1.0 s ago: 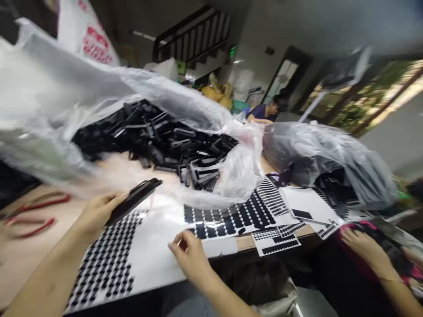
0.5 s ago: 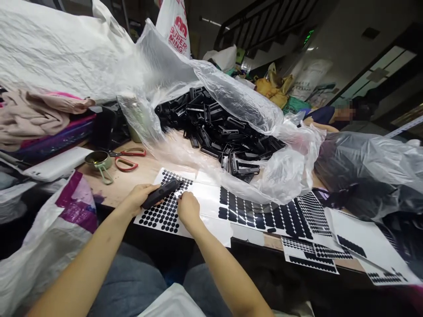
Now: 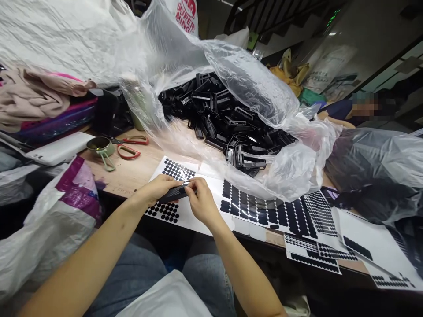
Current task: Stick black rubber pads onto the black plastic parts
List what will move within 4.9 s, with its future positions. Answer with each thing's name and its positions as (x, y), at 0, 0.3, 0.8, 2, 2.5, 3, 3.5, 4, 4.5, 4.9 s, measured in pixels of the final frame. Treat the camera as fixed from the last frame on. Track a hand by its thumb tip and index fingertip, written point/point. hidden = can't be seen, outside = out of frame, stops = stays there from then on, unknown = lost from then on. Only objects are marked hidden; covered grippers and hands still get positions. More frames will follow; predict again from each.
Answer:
black plastic part: (174, 194) (182, 196) (197, 201) (197, 202) (198, 203) (197, 202) (194, 193) (163, 181) stops
black plastic part: hidden hidden hidden hidden hidden hidden (211, 193) (181, 189) (188, 199) (187, 198)
oblong black rubber pad: hidden hidden (227, 203) (213, 200) hidden hidden hidden hidden hidden hidden
left hand: (186, 182)/(179, 188) (195, 185)/(188, 191) (203, 192)/(195, 199) (203, 195)/(195, 200) (203, 194)/(196, 200) (204, 193)/(196, 198) (194, 184)/(190, 187) (184, 192)/(182, 186) (188, 198)/(185, 186) (189, 200)/(186, 191)
right hand: (188, 187)/(188, 191) (197, 191)/(194, 194) (227, 201)/(231, 200) (215, 198)/(215, 203) (216, 200)/(215, 205) (213, 199)/(215, 204) (217, 191)/(219, 188) (199, 175)/(196, 180) (194, 172)/(193, 173) (193, 172)/(192, 172)

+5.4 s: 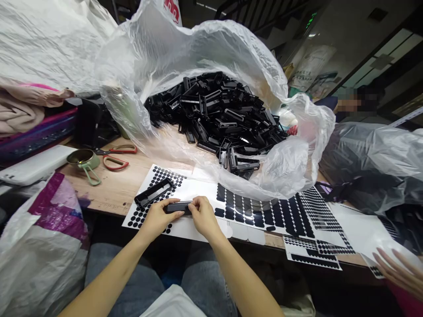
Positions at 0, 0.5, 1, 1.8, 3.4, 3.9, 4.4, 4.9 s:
black plastic part: (154, 193) (154, 193) (154, 193) (154, 193) (144, 190) hidden hidden hidden
black plastic part: (179, 209) (179, 209) (195, 209) (197, 209) (132, 187) hidden hidden hidden
left hand: (183, 211)/(180, 200) (184, 211)/(180, 201) (194, 212)/(190, 201) (195, 213)/(192, 202) (130, 201)/(133, 197) (144, 169)/(140, 159) (206, 144)/(204, 142) (139, 179)/(141, 181)
right hand: (193, 204)/(192, 207) (192, 204)/(190, 207) (225, 199)/(226, 199) (214, 207)/(216, 211) (212, 210)/(218, 206) (214, 210)/(215, 212) (217, 208)/(217, 215) (181, 185)/(179, 184)

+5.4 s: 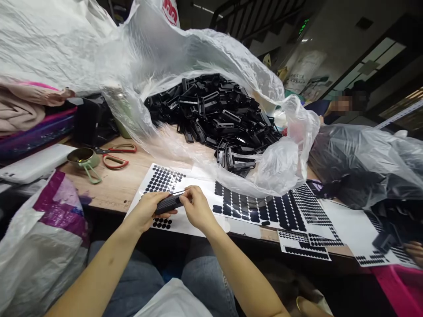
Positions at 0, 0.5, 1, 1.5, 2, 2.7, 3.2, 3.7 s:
black plastic part: (169, 203) (181, 204) (192, 203) (192, 204) (194, 202) (197, 209) (199, 212) (199, 213)
left hand: (172, 194)/(173, 197) (183, 194)/(184, 198) (190, 195)/(190, 200) (191, 195)/(190, 201) (192, 195)/(191, 199) (197, 199)/(195, 206) (198, 202)/(196, 209) (198, 201)/(195, 210)
right hand: (182, 196)/(183, 200) (198, 198)/(199, 197) (223, 208)/(224, 205) (220, 209)/(221, 207) (220, 203)/(219, 203) (220, 206)/(227, 203) (219, 210)/(227, 208) (220, 209)/(227, 210)

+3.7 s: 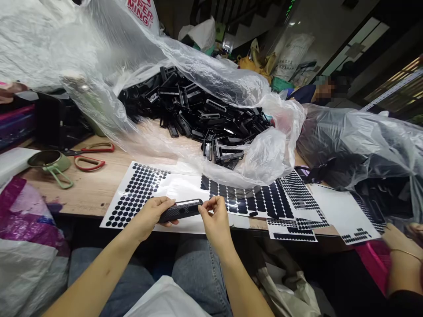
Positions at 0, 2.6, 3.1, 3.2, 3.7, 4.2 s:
black plastic part: hidden (161, 158) (146, 174) (145, 174) (163, 183) (173, 205)
black plastic part: hidden (176, 164) (162, 174) stops
left hand: (178, 199)/(176, 208) (165, 172)/(160, 159) (146, 180)/(142, 171) (146, 180)/(140, 172) (160, 194)/(157, 182) (175, 200)/(178, 187)
right hand: (202, 205)/(209, 205) (177, 208)/(177, 209) (153, 212)/(151, 212) (155, 212)/(152, 214) (174, 186)/(174, 190) (186, 198)/(186, 202)

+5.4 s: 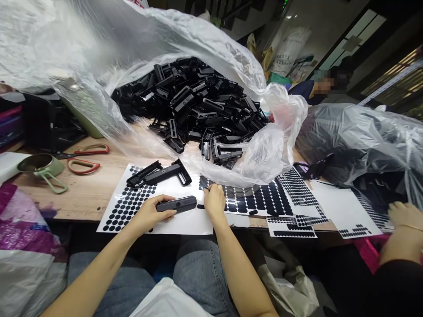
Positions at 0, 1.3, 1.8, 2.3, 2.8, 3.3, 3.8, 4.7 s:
black plastic part: (176, 205) (176, 206) (123, 163) (109, 165) (152, 187) (164, 189) (169, 192) (171, 190)
black plastic part: (143, 174) (143, 174) (143, 174) (122, 171) (150, 198) (164, 199) (171, 201) (170, 199)
oblong black rubber pad: (205, 188) (192, 202) hidden hidden hidden hidden hidden hidden
left hand: (176, 210)/(175, 200) (177, 211)/(177, 201) (133, 184)/(135, 175) (106, 168)/(108, 174) (140, 191)/(146, 189) (156, 192)/(160, 192) (159, 195)/(163, 195) (160, 193)/(164, 192)
right hand: (208, 190)/(208, 189) (195, 201)/(196, 205) (192, 195)/(194, 194) (152, 200)/(149, 199) (161, 190)/(159, 194) (176, 193)/(174, 197) (206, 187)/(208, 185) (203, 184)/(203, 188)

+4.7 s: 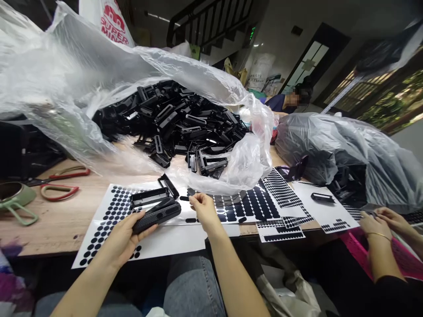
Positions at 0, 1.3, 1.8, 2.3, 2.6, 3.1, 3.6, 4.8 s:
black plastic part: (157, 208) (164, 216) (46, 244) hidden hidden hidden hidden hidden
black plastic part: (158, 217) (162, 228) (50, 253) hidden hidden hidden hidden hidden
black plastic part: (149, 197) (149, 197) (149, 197) (149, 197) (145, 194) (137, 221) (143, 232) (160, 237)
oblong black rubber pad: (184, 198) (181, 219) hidden hidden hidden hidden hidden hidden
left hand: (145, 212)/(150, 211) (150, 220)/(152, 221) (34, 271)/(29, 286) (118, 221)/(123, 211) (138, 199)/(140, 199) (129, 216)/(131, 222) (144, 219)/(144, 227) (158, 225)/(154, 237)
right hand: (189, 197)/(190, 201) (184, 216)/(186, 220) (174, 219)/(183, 215) (173, 223)/(177, 225) (143, 246)/(139, 247) (142, 229)/(143, 233) (153, 221)/(153, 226) (184, 229)/(190, 221)

